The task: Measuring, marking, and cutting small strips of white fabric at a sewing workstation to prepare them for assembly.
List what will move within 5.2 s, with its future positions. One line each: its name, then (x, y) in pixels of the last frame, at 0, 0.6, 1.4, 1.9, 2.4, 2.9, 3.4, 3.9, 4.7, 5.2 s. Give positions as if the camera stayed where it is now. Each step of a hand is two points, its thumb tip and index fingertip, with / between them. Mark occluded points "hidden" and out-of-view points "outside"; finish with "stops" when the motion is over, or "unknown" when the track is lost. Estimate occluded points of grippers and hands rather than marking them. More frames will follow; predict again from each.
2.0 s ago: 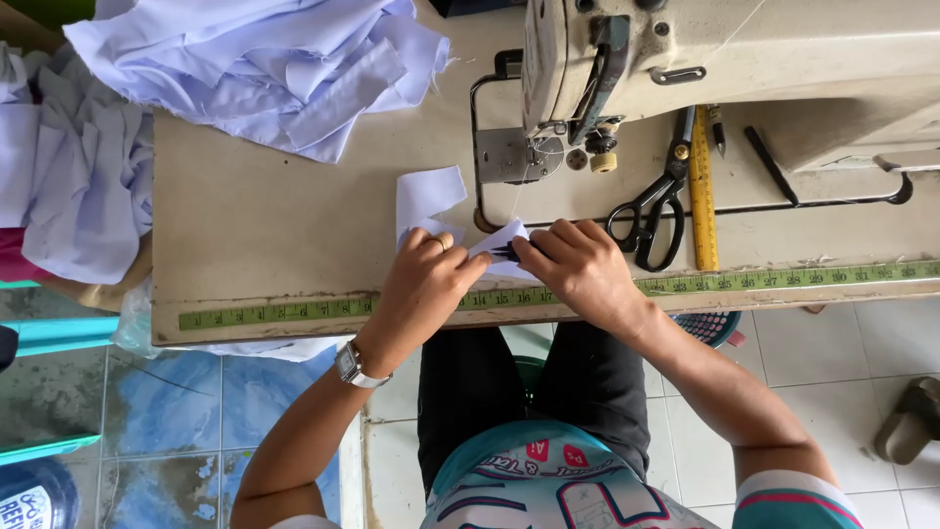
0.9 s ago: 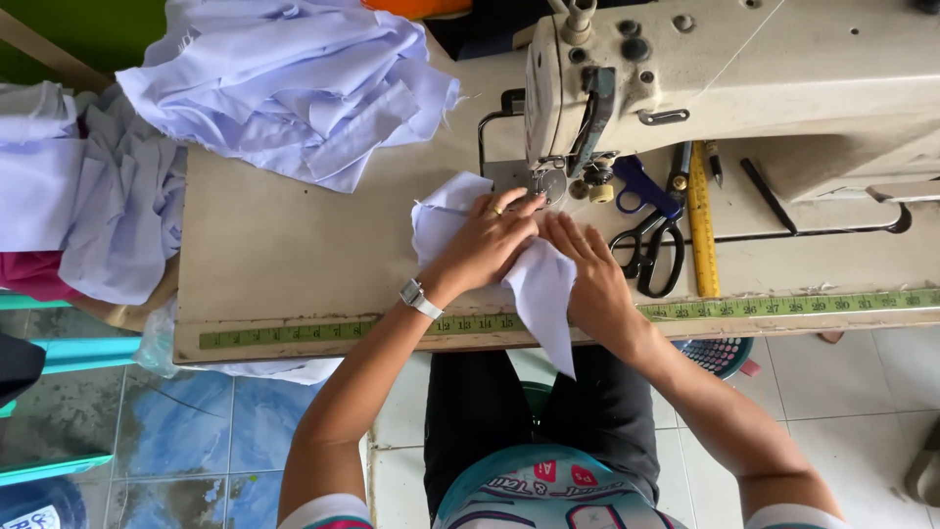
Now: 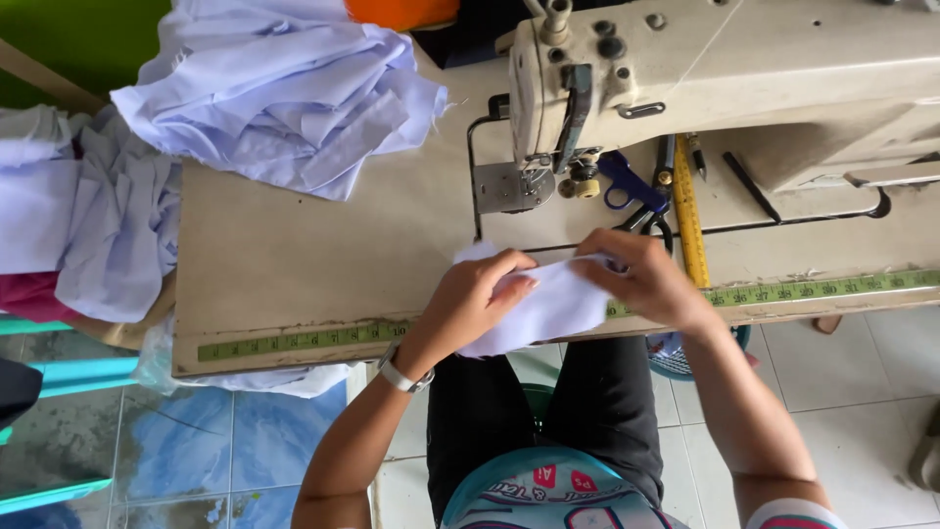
white fabric strip: (536, 301) (533, 293) (462, 277) (521, 262) (498, 259) (542, 269) (539, 270) (540, 272) (525, 263) (521, 257)
left hand: (526, 287)/(533, 273) (443, 307)/(444, 299) (533, 379)/(530, 346) (501, 325)/(507, 298) (535, 324)/(542, 299) (519, 327)/(498, 275) (495, 312)/(494, 278) (483, 308)/(481, 288) (445, 286)/(452, 286) (445, 276)/(468, 249)
right hand: (581, 270)/(569, 262) (585, 244)/(587, 239) (442, 324)/(441, 299) (520, 314)/(503, 294) (518, 310)/(500, 289) (559, 315)/(546, 282) (525, 309)/(507, 278) (524, 295)/(518, 287) (556, 271)/(556, 266) (554, 260)/(561, 231)

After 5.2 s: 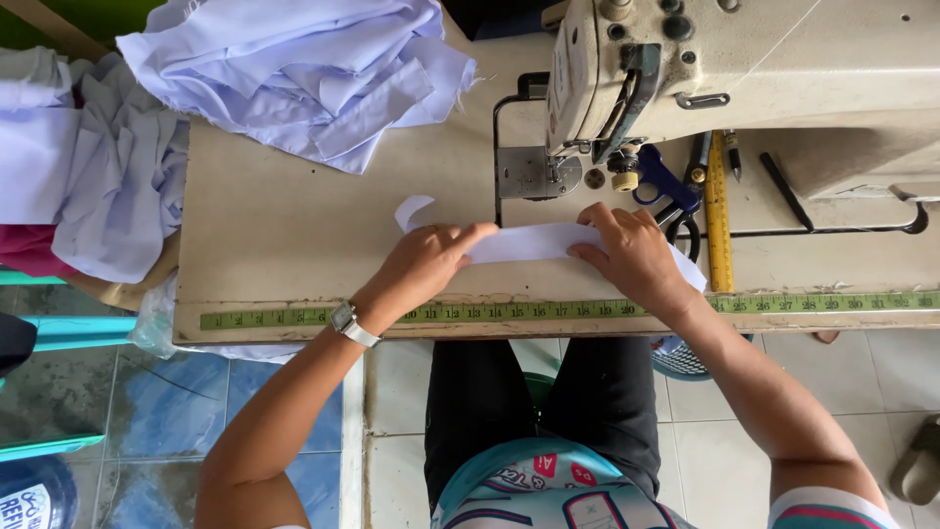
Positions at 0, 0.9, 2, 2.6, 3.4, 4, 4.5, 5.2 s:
white fabric strip: (543, 242) (565, 233) (544, 194) (534, 181) (541, 187) (551, 225) (550, 238) (549, 245)
left hand: (463, 257)/(490, 230) (520, 258)/(535, 254) (547, 254)/(559, 208) (571, 237)/(556, 195) (577, 250)/(559, 206) (540, 195)/(545, 180) (546, 206)/(551, 181) (552, 220)/(558, 185)
right hand: (576, 248)/(587, 219) (585, 269)/(571, 260) (590, 167)/(604, 176) (585, 144)/(590, 147) (595, 215)/(581, 206) (568, 292)/(559, 246) (565, 295)/(557, 246) (561, 297)/(556, 249)

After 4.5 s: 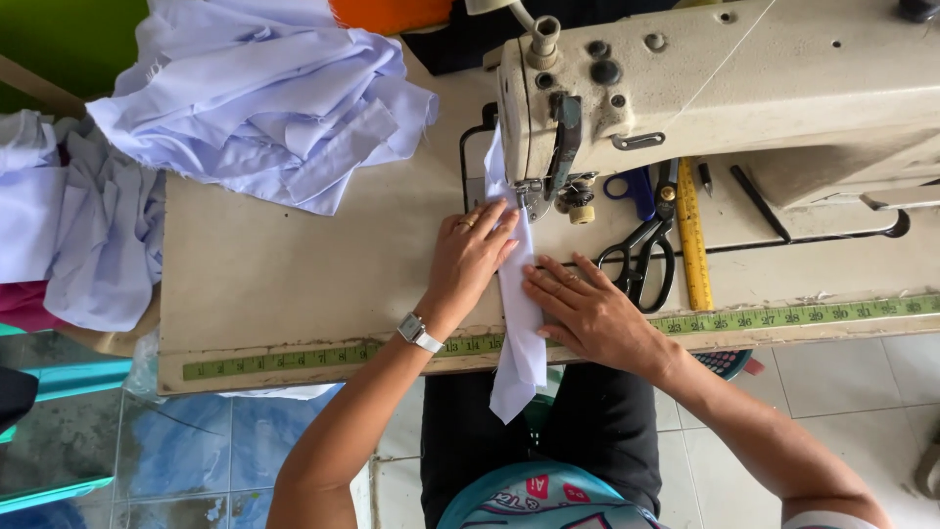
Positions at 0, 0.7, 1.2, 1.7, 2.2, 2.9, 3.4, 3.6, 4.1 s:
white fabric strip: (517, 275) (516, 282) (514, 273) (511, 262) (510, 253) (504, 242) (503, 239) (504, 241) (501, 232)
left hand: (513, 241)/(516, 216) (520, 255)/(522, 220) (517, 261)/(524, 224) (518, 263)/(526, 229) (516, 254)/(497, 224) (506, 227)/(492, 194) (493, 308)/(515, 298) (489, 297)/(516, 290) (485, 289)/(514, 287)
right hand: (533, 334)/(522, 285) (530, 337)/(521, 289) (529, 337)/(518, 287) (525, 336)/(516, 285) (521, 320)/(515, 268) (512, 287)/(511, 237) (537, 294)/(515, 262) (545, 319)/(520, 287) (550, 301)/(522, 274)

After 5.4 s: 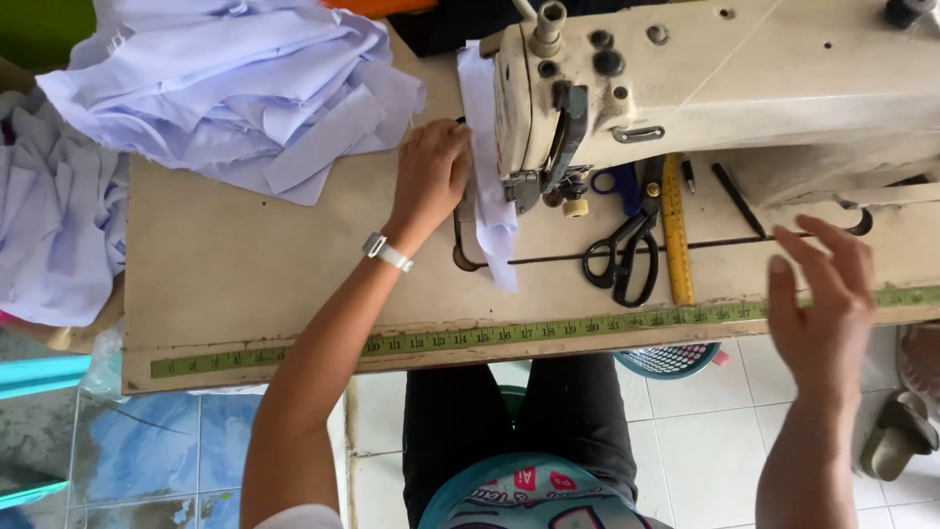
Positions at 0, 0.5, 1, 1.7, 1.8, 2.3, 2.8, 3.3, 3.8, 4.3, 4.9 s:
white fabric strip: (486, 169) (491, 177) (386, 151) (385, 281) (386, 281) (386, 288) (454, 287) (484, 343) (489, 357) (520, 314) (522, 334)
blue thread snips: (623, 184) (623, 184) (623, 184) (581, 213) (557, 185) (451, 294) (498, 277) (543, 262) stops
left hand: (456, 156)/(468, 139) (483, 139)/(470, 136) (345, 130)/(274, 104) (370, 272)/(370, 243) (369, 275)/(371, 246) (370, 284)/(372, 252) (415, 314)/(413, 294) (469, 338)/(488, 313) (494, 324)/(502, 328) (514, 319)/(519, 313) (514, 332)/(519, 326)

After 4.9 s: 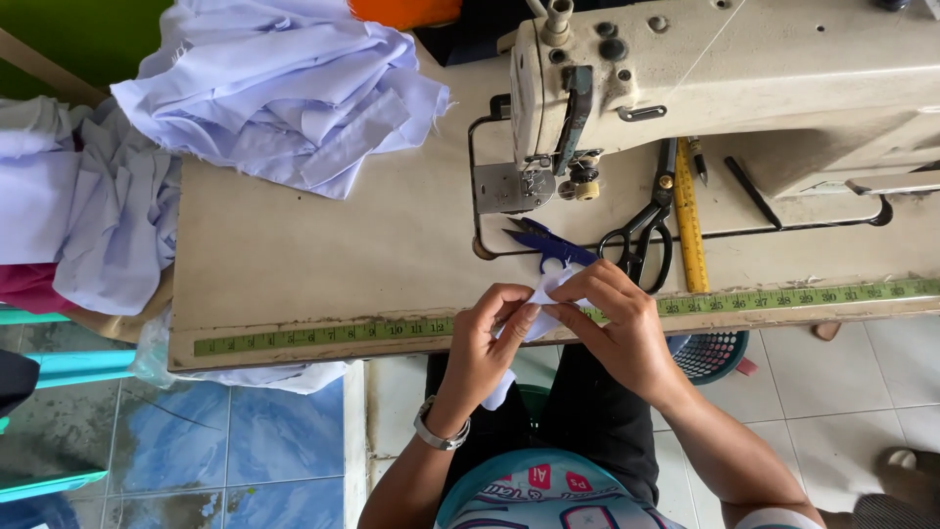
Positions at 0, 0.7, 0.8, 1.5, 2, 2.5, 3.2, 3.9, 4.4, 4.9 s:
white fabric strip: (538, 312) (546, 319) (536, 314) (492, 312) (510, 308) (489, 299) (494, 314) (501, 322) (495, 326) (494, 328)
large black tailor's shears: (651, 217) (651, 217) (651, 217) (674, 237) (636, 386) (603, 416) (610, 396) (607, 388) stops
left hand: (531, 311)/(535, 306) (558, 303)/(560, 293) (540, 290)/(538, 281) (470, 274)/(471, 268) (488, 253)/(495, 250) (479, 271)/(485, 262) (503, 295)/(513, 278) (513, 301)/(514, 288) (512, 300)/(510, 290) (517, 305)/(513, 295)
right hand: (548, 304)/(552, 296) (564, 299)/(564, 299) (591, 275)/(588, 272) (658, 262)/(680, 220) (657, 431)/(618, 401) (664, 460)/(607, 428) (653, 436)/(599, 414) (641, 452)/(600, 407) (643, 449)/(605, 417) (635, 446)/(610, 427)

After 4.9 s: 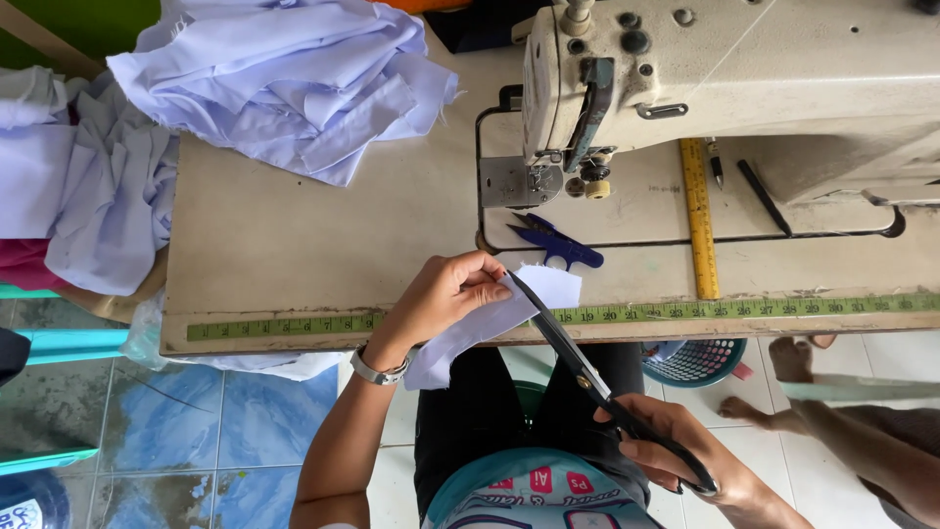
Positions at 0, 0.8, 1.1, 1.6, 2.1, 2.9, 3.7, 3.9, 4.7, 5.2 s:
white fabric strip: (485, 319) (559, 301) (564, 303) (585, 381) (520, 362) (504, 319) (469, 224) (464, 225) (472, 240) (470, 245)
large black tailor's shears: (592, 386) (664, 409) (688, 403) (680, 352) (657, 322) (627, 348) (562, 404) (565, 401) (565, 385) (564, 385)
small white fabric offcut: hidden (594, 267) (670, 231) stops
left hand: (509, 296)/(506, 286) (588, 269)/(598, 250) (608, 261)/(601, 247) (617, 363)/(621, 351) (468, 360)/(469, 353) (513, 341)/(498, 309) (464, 230)/(464, 196) (457, 229)/(456, 198) (466, 248)/(475, 216) (467, 257)/(479, 230)
right hand: (621, 443)/(597, 423) (679, 471)/(646, 433) (700, 463)/(662, 425) (640, 414)/(674, 352) (626, 379)/(644, 336) (572, 400)/(594, 365) (589, 455)/(545, 427) (608, 448)/(554, 431) (583, 437)/(555, 411) (585, 439)/(559, 415)

